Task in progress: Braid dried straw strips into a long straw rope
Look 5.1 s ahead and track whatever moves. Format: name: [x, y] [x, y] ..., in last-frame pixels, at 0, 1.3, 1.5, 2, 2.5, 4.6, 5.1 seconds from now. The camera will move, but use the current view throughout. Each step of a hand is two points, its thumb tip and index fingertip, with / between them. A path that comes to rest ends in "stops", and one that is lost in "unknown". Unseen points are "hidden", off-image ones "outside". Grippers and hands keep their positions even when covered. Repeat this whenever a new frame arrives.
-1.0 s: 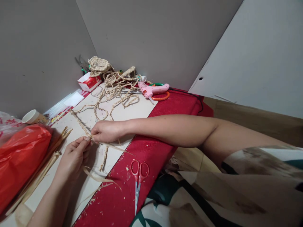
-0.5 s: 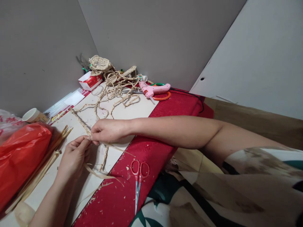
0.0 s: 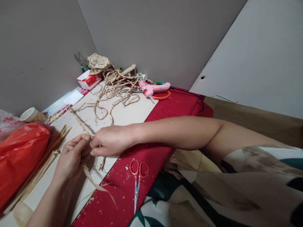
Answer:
braided straw rope: [84, 127] [85, 127] [85, 127] [85, 128] [85, 127] [80, 134] [80, 132]
wide flat dried straw strip: hidden hidden hidden hidden hidden [106, 160] [122, 177]
left hand: [91, 137]/[90, 143] [98, 142]/[99, 146] [101, 145]/[99, 139] [92, 140]/[92, 142] [96, 139]/[95, 144] [95, 138]/[97, 143] [91, 138]/[91, 142]
right hand: [92, 151]/[102, 154] [89, 144]/[99, 143] [92, 143]/[98, 143] [91, 144]/[92, 147] [94, 144]/[97, 146] [60, 143]/[71, 135] [99, 158]/[101, 153]

